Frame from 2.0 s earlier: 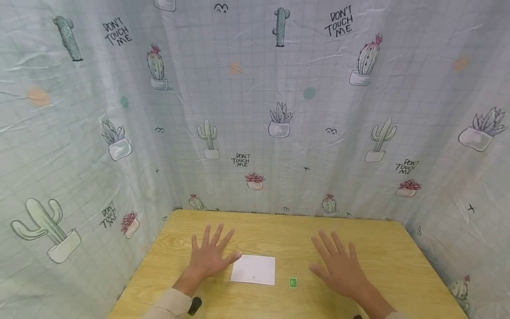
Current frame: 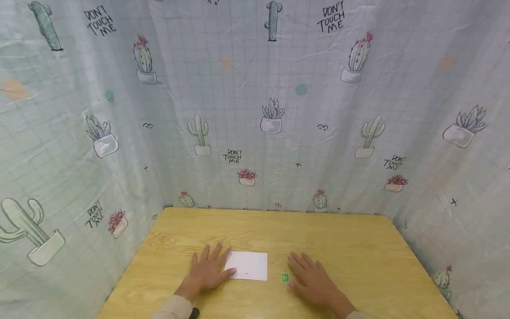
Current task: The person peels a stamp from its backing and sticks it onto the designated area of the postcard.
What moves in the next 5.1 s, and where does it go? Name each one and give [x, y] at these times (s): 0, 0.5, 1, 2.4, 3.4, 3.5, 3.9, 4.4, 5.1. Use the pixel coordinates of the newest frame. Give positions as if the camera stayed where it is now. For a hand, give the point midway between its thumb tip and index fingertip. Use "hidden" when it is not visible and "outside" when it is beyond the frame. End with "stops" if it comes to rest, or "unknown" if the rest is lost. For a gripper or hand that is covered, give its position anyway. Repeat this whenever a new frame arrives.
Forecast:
right hand: [287, 270] [286, 274] [285, 277] [283, 284] [286, 281] stops

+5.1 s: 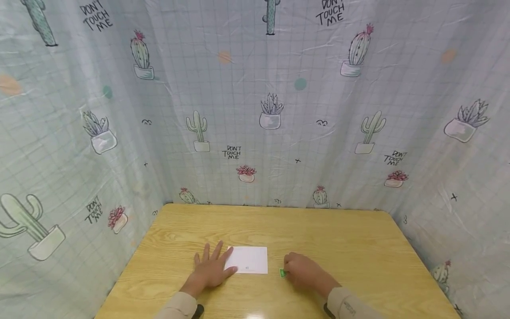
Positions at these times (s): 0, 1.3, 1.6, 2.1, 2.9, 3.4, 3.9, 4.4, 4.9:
green postage stamp: [283, 273] [280, 271] [284, 268] [288, 250] [292, 235] [293, 232] [292, 233] [287, 233] [283, 232]
right hand: [286, 276] [284, 275] [286, 271] [291, 250] [296, 234] [297, 231] [296, 232] [290, 231] [287, 231]

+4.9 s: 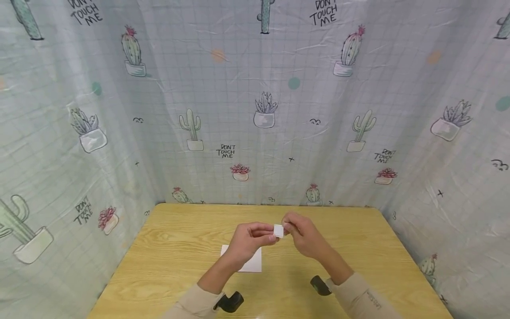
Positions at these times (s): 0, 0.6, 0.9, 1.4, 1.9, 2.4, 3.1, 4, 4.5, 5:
green postage stamp: [278, 230] [281, 229] [277, 228] [279, 228] [277, 227] [274, 225] [276, 226] [273, 225] [266, 222] [266, 221]
small white stamp backing paper: hidden hidden hidden hidden hidden hidden hidden [289, 225] [295, 226] [300, 231]
left hand: [274, 234] [276, 232] [276, 231] [277, 232] [276, 231] [273, 228] [273, 228] [270, 228] [263, 226] [263, 226]
right hand: [282, 229] [284, 226] [279, 230] [277, 235] [277, 232] [276, 230] [281, 226] [293, 227] [299, 229] [304, 235]

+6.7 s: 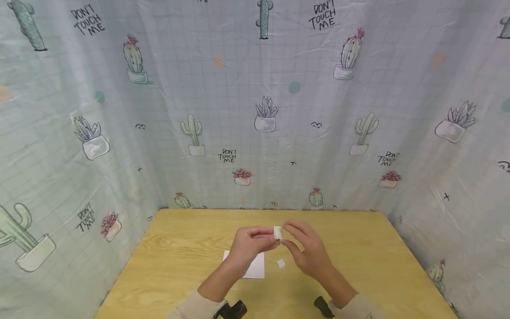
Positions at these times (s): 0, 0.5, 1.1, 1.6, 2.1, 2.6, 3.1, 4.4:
green postage stamp: [278, 232] [276, 233] [280, 236] [275, 236] [274, 234] [273, 237] [272, 239] [276, 243]
left hand: [274, 235] [273, 235] [278, 235] [273, 233] [271, 231] [269, 233] [269, 236] [239, 247]

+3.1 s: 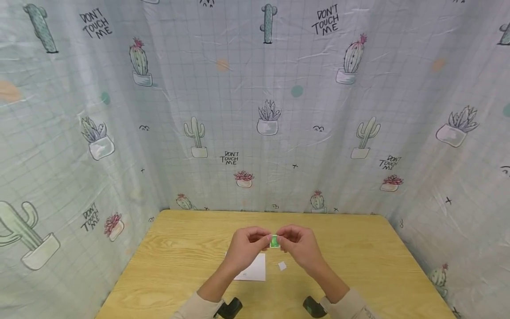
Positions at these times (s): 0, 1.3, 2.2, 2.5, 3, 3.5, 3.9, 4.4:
green postage stamp: [274, 241] [277, 245] [275, 247] [274, 247] [272, 249] [269, 249] [266, 248] [263, 246]
left hand: [270, 237] [241, 249] [231, 259] [229, 261] [229, 266] unknown
right hand: [275, 239] [279, 242] [276, 245] [275, 246] [271, 247] [269, 247] [266, 247] [263, 245]

